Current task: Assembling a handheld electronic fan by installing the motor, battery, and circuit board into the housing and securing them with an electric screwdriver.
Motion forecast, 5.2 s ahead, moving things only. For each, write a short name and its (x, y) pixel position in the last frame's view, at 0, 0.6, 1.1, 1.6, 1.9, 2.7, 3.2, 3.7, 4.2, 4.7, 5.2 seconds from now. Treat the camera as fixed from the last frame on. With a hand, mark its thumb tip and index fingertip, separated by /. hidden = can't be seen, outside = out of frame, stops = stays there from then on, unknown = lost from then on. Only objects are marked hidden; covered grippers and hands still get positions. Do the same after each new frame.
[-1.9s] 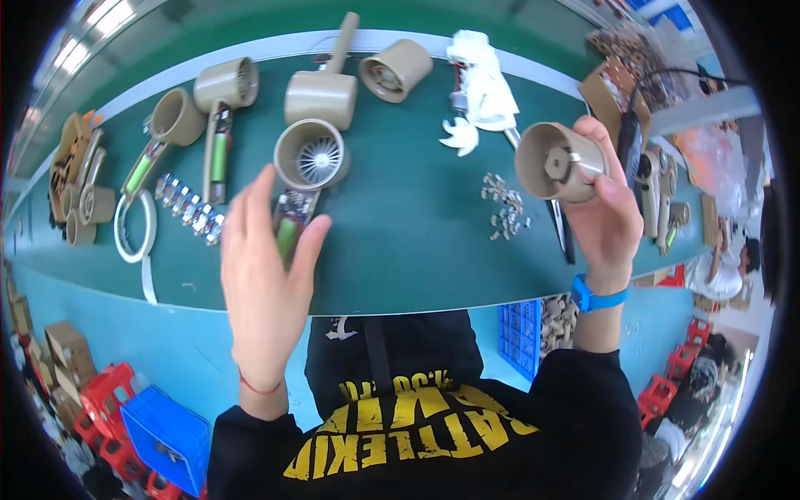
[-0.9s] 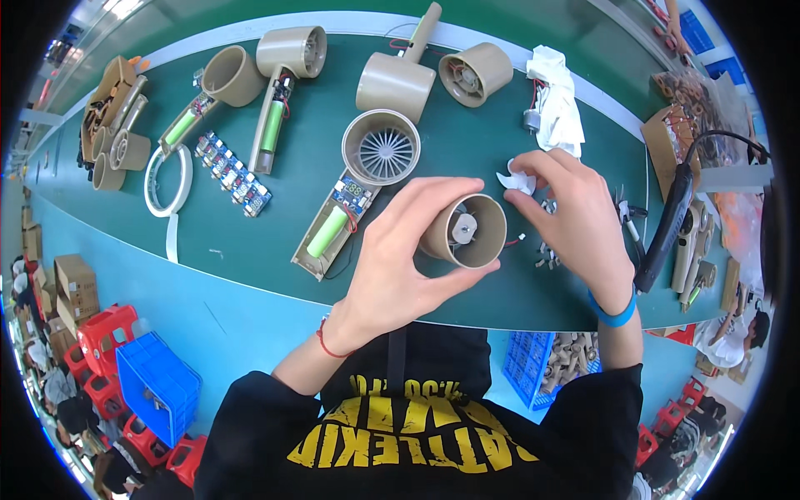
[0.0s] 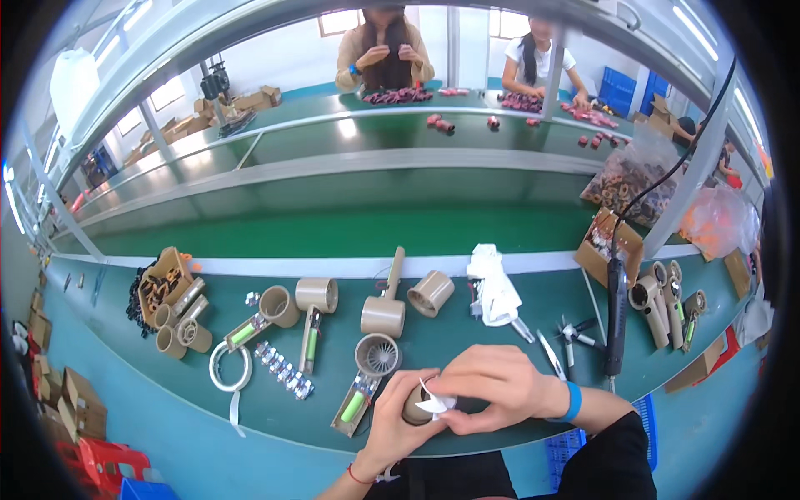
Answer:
tan fan body with green battery and circuit board: (366, 381) (366, 381) (366, 381) (366, 381) (366, 381) (366, 381) (366, 381) (366, 381) (366, 381) (366, 381) (383, 367)
tan cylindrical motor housing: (422, 401) (418, 368) (428, 375) (433, 381) (425, 383) (423, 371) (419, 380) (440, 407) (449, 396) (438, 385) (396, 332)
white plastic fan blade: (435, 399) (461, 361) (452, 373) (454, 380) (448, 381) (433, 370) (426, 378) hidden hidden hidden hidden
left hand: (450, 417)/(436, 374) (450, 384)/(430, 328) (456, 396)/(437, 329) (464, 399)/(444, 336) (458, 399)/(442, 339) (451, 393)/(427, 334) (446, 398)/(421, 342) (449, 406)/(446, 364) (466, 420)/(408, 343) (445, 411)/(407, 364) (392, 388)/(368, 357)
right hand: (444, 408)/(435, 382) (474, 376)/(458, 342) (468, 381)/(447, 354) (469, 383)/(452, 363) (466, 392)/(450, 365) (488, 385)/(476, 386) (475, 384)/(469, 392) (471, 454)/(422, 388) (477, 426)/(451, 355) (458, 422)/(429, 350) (428, 348)/(367, 320)

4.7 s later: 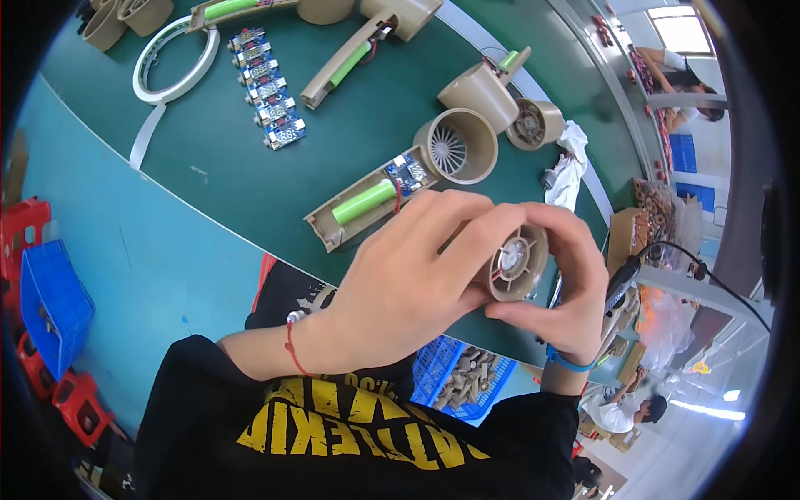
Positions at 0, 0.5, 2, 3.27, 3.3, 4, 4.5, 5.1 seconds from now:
tan fan body with green battery and circuit board: (410, 170) (432, 171) (440, 272) (472, 310) (471, 309) (465, 319) (470, 321) (463, 307)
tan cylindrical motor housing: (514, 260) (527, 151) (495, 166) (509, 222) (510, 222) (513, 230) (502, 245) (481, 231)
metal tweezers: hidden (529, 310) hidden (516, 304) (515, 304) (511, 311) (508, 320) (517, 301)
left hand: (484, 291)/(519, 212) (417, 207)/(422, 143) (469, 180)/(492, 163) (510, 256)/(514, 205) (511, 255)/(515, 205) (511, 268)/(513, 223) (508, 275)/(511, 193) (497, 266)/(493, 184)
right hand: (493, 318)/(527, 203) (527, 201)/(523, 106) (551, 218)/(529, 124) (511, 305)/(503, 296) (507, 305)/(502, 295) (492, 297)/(473, 308) (490, 313)/(473, 318) (511, 298)/(505, 299)

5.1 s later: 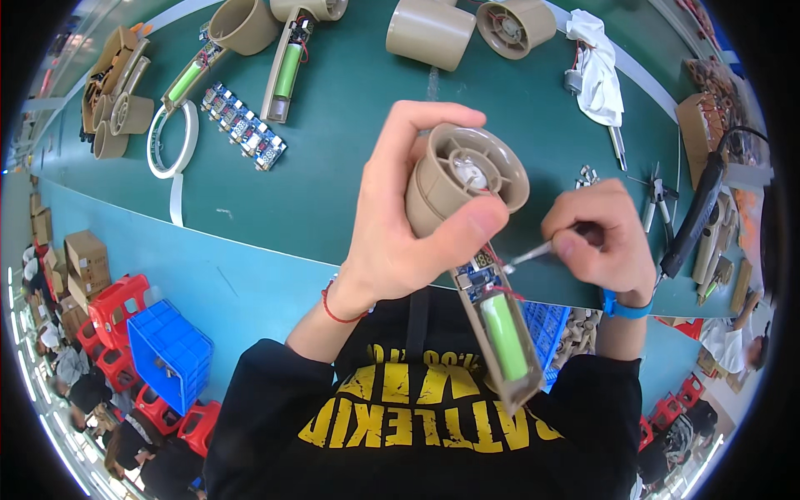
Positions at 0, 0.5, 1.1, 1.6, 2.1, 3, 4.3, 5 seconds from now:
tan fan body with green battery and circuit board: (475, 269) (478, 260) (478, 254) (477, 258) (468, 245) (471, 255) hidden (429, 270)
tan cylindrical motor housing: (471, 174) (463, 162) (459, 157) (455, 167) (440, 172) (434, 186) hidden (399, 194)
metal tweezers: (548, 247) (521, 284) (524, 299) (507, 305) (534, 281) (518, 296) hidden (483, 258)
left hand: (500, 210)/(471, 115) (502, 198)/(457, 96) (497, 193)/(452, 94) (490, 207)/(442, 101) (460, 185)/(446, 138) (424, 188)/(430, 157) (435, 222)/(440, 220) (394, 192)/(410, 150)
right hand: (562, 240)/(561, 242) (487, 271)/(508, 237) (521, 242)/(525, 234) (504, 266)/(511, 253) (509, 260)/(519, 249) (518, 279)/(525, 268) (493, 274)/(499, 256) (460, 298)/(448, 262)

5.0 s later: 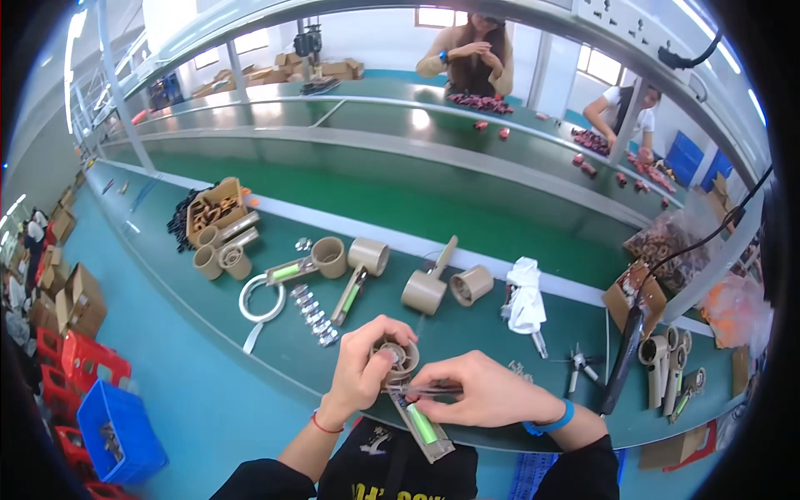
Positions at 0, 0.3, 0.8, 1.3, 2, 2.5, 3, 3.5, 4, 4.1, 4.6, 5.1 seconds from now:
tan fan body with green battery and circuit board: (405, 396) (405, 373) (399, 382) (412, 368) (414, 374) (415, 375) (415, 375) (417, 376) (413, 373) stops
tan cylindrical motor housing: (395, 359) (399, 338) (390, 348) (397, 344) (399, 345) (399, 345) (400, 345) (402, 345) (399, 346) stops
metal tweezers: (432, 391) (435, 356) (432, 366) (444, 349) (442, 348) (456, 367) (444, 369) (443, 374) (443, 359) stops
left hand: (393, 354)/(403, 342) (393, 336)/(407, 328) (382, 344)/(399, 332) (388, 342)/(406, 326) (412, 371)/(411, 361) (409, 373)/(411, 362) (409, 375)/(412, 363) (409, 375)/(412, 363) (403, 376)/(406, 362) stops
right hand: (419, 408)/(415, 395) (422, 383)/(420, 375) (418, 385)/(413, 377) (431, 367)/(429, 362) (436, 364)/(431, 363) (451, 370)/(443, 376) (441, 368)/(461, 388) (442, 372)/(465, 386) (444, 363)/(456, 360) stops

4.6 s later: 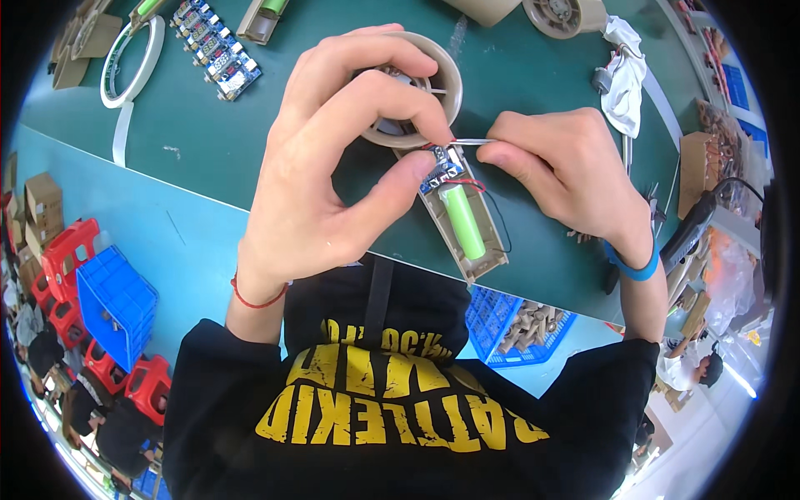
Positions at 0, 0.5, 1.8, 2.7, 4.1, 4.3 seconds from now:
tan fan body with green battery and circuit board: (440, 167) (440, 163) (437, 156) (435, 152) (435, 162) (436, 161)
metal tweezers: (485, 142) (484, 140) (521, 99) (542, 100) (487, 139) (488, 139)
left hand: (403, 160)/(420, 136) (410, 162)/(427, 131) (419, 137)/(418, 110) (400, 147)/(433, 105) (402, 150)/(439, 100) (404, 150)/(441, 96)
right hand: (489, 156)/(502, 155) (492, 154)/(512, 154) (525, 116)/(539, 107) (578, 144)/(569, 110) (515, 147)/(502, 132) (515, 146)/(503, 127)

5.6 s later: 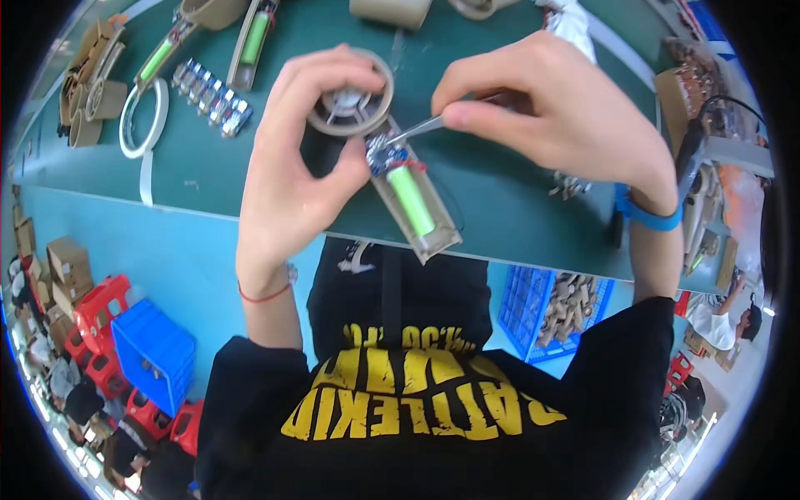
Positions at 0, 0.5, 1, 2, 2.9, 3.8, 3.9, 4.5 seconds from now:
tan fan body with green battery and circuit board: (385, 152) (385, 147) (394, 138) (514, 193) (713, 288) (676, 225) (670, 217) (655, 190)
tan cylindrical motor housing: (350, 94) (349, 121) (359, 96) (492, 114) (742, 276) (713, 199) (705, 187) (686, 156)
metal tweezers: (435, 124) (404, 108) (399, 107) (513, 42) stops
left hand: (354, 144)/(372, 90) (355, 143)/(367, 80) (336, 144)/(329, 127) (478, 162)/(487, 161) (432, 184)/(446, 171) (448, 186)/(462, 182) stops
right hand: (452, 114)/(448, 104) (430, 107)/(428, 98) (422, 85)/(426, 75) (541, 156)/(456, 210) (736, 313)/(696, 251) (704, 242)/(654, 146) (698, 233)/(648, 143) (685, 202)/(631, 126)

